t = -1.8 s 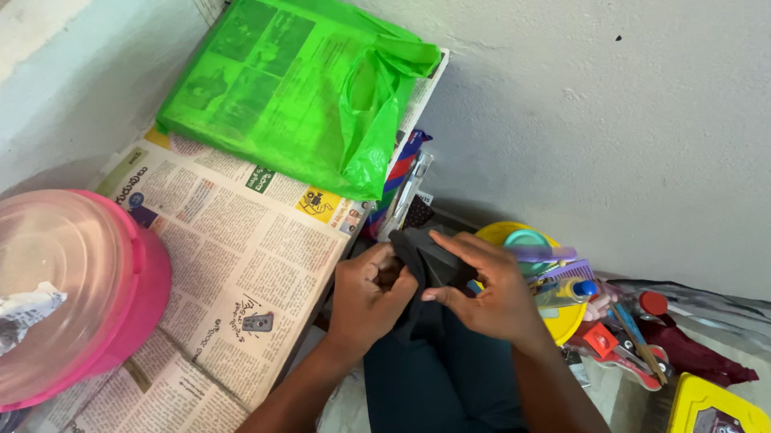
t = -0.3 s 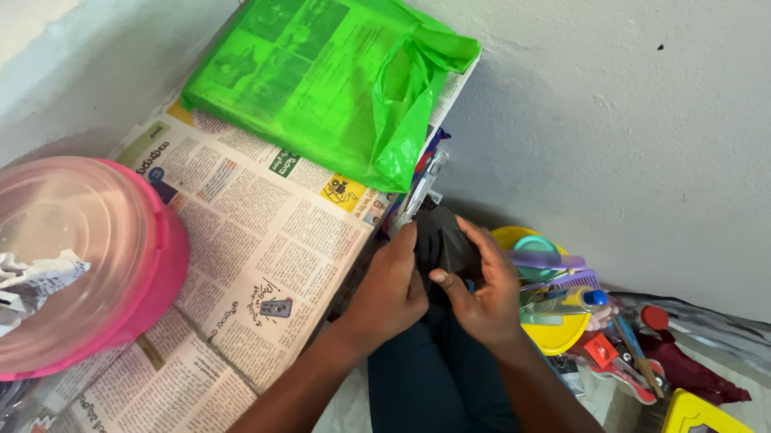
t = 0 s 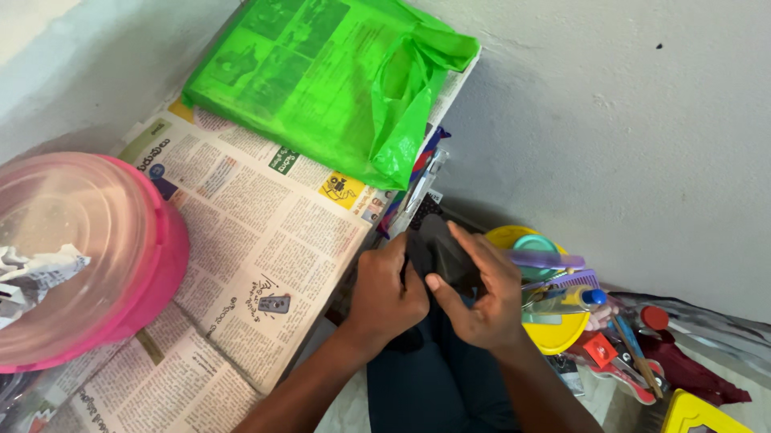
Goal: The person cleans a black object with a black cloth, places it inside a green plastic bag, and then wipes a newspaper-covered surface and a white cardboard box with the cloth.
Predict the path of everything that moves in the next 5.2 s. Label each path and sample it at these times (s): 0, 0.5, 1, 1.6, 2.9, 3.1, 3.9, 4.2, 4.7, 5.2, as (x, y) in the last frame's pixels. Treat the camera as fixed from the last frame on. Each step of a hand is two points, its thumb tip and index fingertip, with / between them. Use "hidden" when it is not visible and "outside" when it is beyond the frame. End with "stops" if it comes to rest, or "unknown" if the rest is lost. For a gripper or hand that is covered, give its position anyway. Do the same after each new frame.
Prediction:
black cloth: (417, 267) (419, 259) (429, 263) (413, 277) (419, 294) (416, 300) stops
black plastic holder: (447, 250) (448, 255) (460, 249) (471, 246) (469, 258) (467, 255) (472, 258) (472, 260) (466, 259) (465, 259)
left hand: (412, 260)/(422, 249) (413, 259)/(413, 253) (429, 270)/(432, 233) (399, 240)/(426, 244) (426, 265)/(427, 269) (427, 270)/(427, 271) (426, 269)/(431, 265) (427, 269)/(431, 270) stops
right hand: (431, 280)/(450, 225) (435, 278)/(442, 228) (444, 267)/(455, 222) (468, 260)/(474, 216) (457, 279)/(454, 230) (459, 270)/(463, 227) (464, 278)/(459, 234) (463, 275)/(459, 233) (454, 277)/(452, 235) (454, 275)/(453, 233)

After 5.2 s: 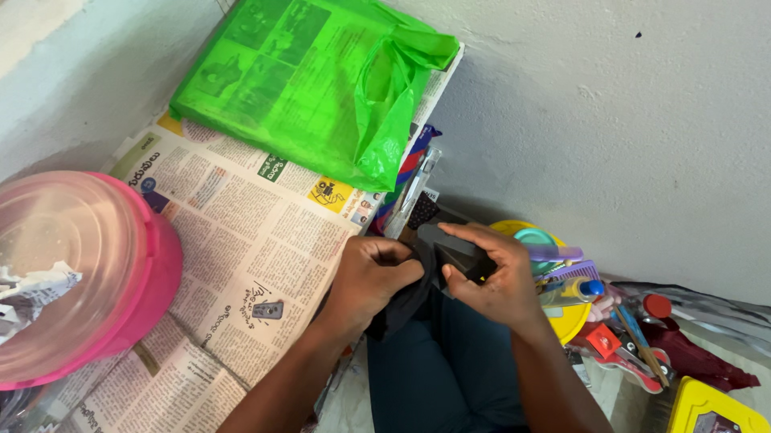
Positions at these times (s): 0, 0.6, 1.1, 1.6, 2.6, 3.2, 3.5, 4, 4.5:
black cloth: (406, 298) (410, 292) (414, 298) (415, 302) (419, 290) (417, 302) (416, 292) (416, 279) (415, 310)
black plastic holder: (454, 254) (454, 252) (457, 251) (456, 249) (460, 257) (457, 270) (448, 235) (444, 252) (451, 267)
right hand: (445, 270)/(441, 229) (451, 264)/(446, 226) (448, 267)/(446, 226) (452, 263)/(450, 223) (463, 283)/(445, 242) (450, 294)/(440, 251) (435, 261)/(443, 213) (426, 287)/(432, 216) (439, 309)/(428, 230)

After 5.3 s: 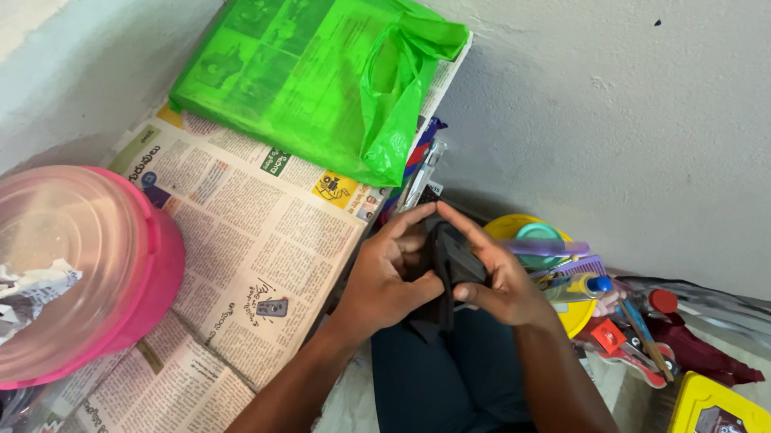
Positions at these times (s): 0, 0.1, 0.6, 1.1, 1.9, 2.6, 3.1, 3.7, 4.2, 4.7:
black cloth: (432, 295) (430, 301) (424, 295) (424, 305) (418, 286) (433, 300) (425, 279) (437, 289) (426, 295) (428, 283)
black plastic holder: (461, 260) (462, 265) (458, 255) (460, 274) (466, 254) (460, 256) (452, 250) (460, 252) (453, 275) (459, 257)
left hand: (438, 275)/(435, 211) (437, 265)/(439, 224) (434, 262)/(437, 211) (432, 264)/(438, 240) (438, 267)/(432, 230) (446, 284)/(437, 257) (429, 257)/(438, 242) (445, 271)/(431, 264) (420, 259)/(413, 256) (439, 278)/(439, 240)
right hand: (452, 297)/(442, 205) (453, 300)/(442, 210) (450, 282)/(446, 194) (453, 313)/(432, 218) (469, 287)/(467, 192) (449, 307)/(445, 213) (436, 286)/(443, 204) (451, 296)/(447, 207) (444, 318)/(428, 234) (453, 300)/(445, 208)

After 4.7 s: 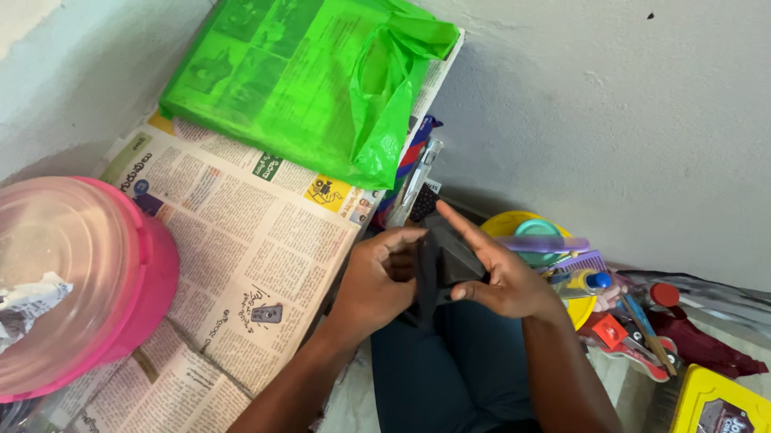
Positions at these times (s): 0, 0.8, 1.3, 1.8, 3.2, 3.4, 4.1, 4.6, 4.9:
black cloth: (424, 283) (432, 303) (424, 284) (431, 281) (413, 262) (417, 269) (412, 277) (419, 272) (421, 281)
black plastic holder: (455, 256) (456, 256) (450, 244) (446, 246) (432, 237) (431, 236) (451, 239) (451, 254) (454, 265)
left hand: (435, 278)/(435, 240) (451, 290)/(441, 257) (430, 279)/(430, 237) (436, 297)/(420, 212) (413, 265)/(399, 198) (427, 281)/(408, 203) (408, 246)/(420, 219) (431, 274)/(426, 238) (438, 287)/(430, 249)
right hand: (449, 300)/(441, 207) (466, 300)/(437, 215) (441, 277)/(438, 197) (473, 253)/(434, 207) (452, 245)/(445, 204) (448, 247)/(443, 208) (475, 236)/(472, 200) (466, 244)/(452, 229) (460, 257)/(446, 243)

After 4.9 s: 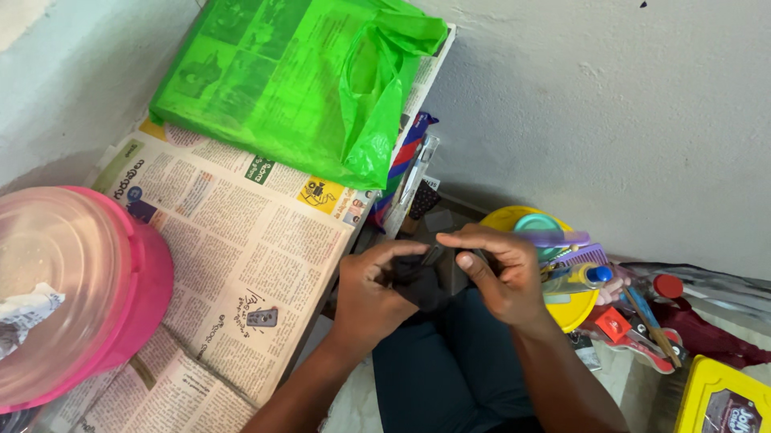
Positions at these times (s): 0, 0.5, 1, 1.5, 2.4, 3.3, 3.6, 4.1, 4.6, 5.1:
black cloth: (418, 281) (417, 284) (427, 282) (419, 277) (428, 275) (399, 261) (405, 271) (380, 279) (394, 278) (413, 265)
black plastic holder: (451, 265) (455, 281) (459, 279) (449, 270) (456, 281) (457, 279) (457, 290) (449, 286) (457, 271) (459, 276)
left hand: (435, 287)/(426, 249) (449, 294)/(424, 239) (430, 283)/(423, 243) (428, 287)/(431, 237) (425, 282)/(428, 256) (364, 251)/(392, 223) (398, 253)/(389, 246) (375, 251)/(400, 256) (379, 251)/(400, 248) (434, 279)/(423, 272)
right hand: (457, 256)/(443, 242) (446, 279)/(429, 266) (450, 277)/(432, 258) (449, 252)/(465, 225) (450, 269)/(457, 237) (472, 261)/(477, 243) (474, 263)/(478, 249) (471, 263)/(471, 254) (464, 253)/(467, 240) (460, 262)/(465, 252)

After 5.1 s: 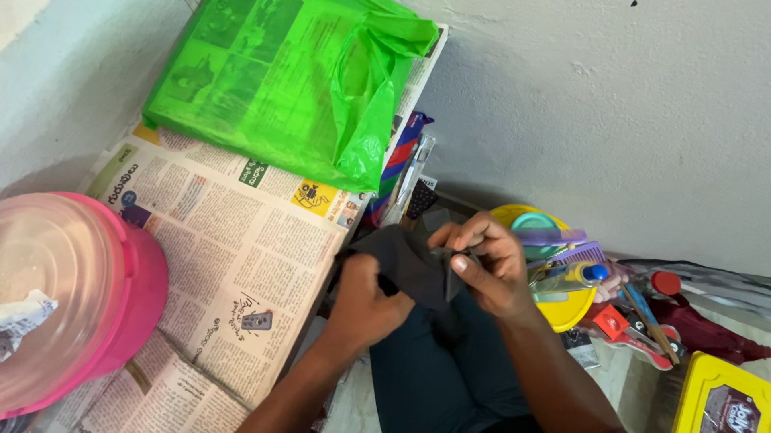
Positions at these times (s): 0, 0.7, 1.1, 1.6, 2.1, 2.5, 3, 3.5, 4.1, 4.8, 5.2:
black cloth: (407, 265) (408, 278) (412, 286) (413, 284) (420, 291) (422, 273) (416, 291) (416, 284) (421, 263) (416, 283) (415, 266)
black plastic holder: (453, 274) (451, 279) (460, 284) (463, 293) (461, 303) (462, 296) (458, 293) (452, 291) (454, 279) (445, 304) (442, 297)
left hand: (428, 278)/(417, 271) (433, 291)/(421, 297) (441, 305)/(430, 304) (446, 300)/(434, 298) (443, 308)/(428, 300) (442, 306)/(439, 282) (433, 298)/(424, 290) (417, 291)/(428, 265) (424, 299)/(429, 256) (416, 281)/(415, 284) (427, 280)/(421, 271)
right hand: (453, 260)/(459, 250) (446, 265)/(447, 256) (458, 269)/(464, 264) (456, 283)/(472, 279) (442, 301)/(462, 293) (452, 280)/(464, 278) (445, 270)/(460, 265) (440, 267)/(456, 264) (449, 256)/(461, 250) (434, 282)/(448, 276) (440, 270)/(451, 261)

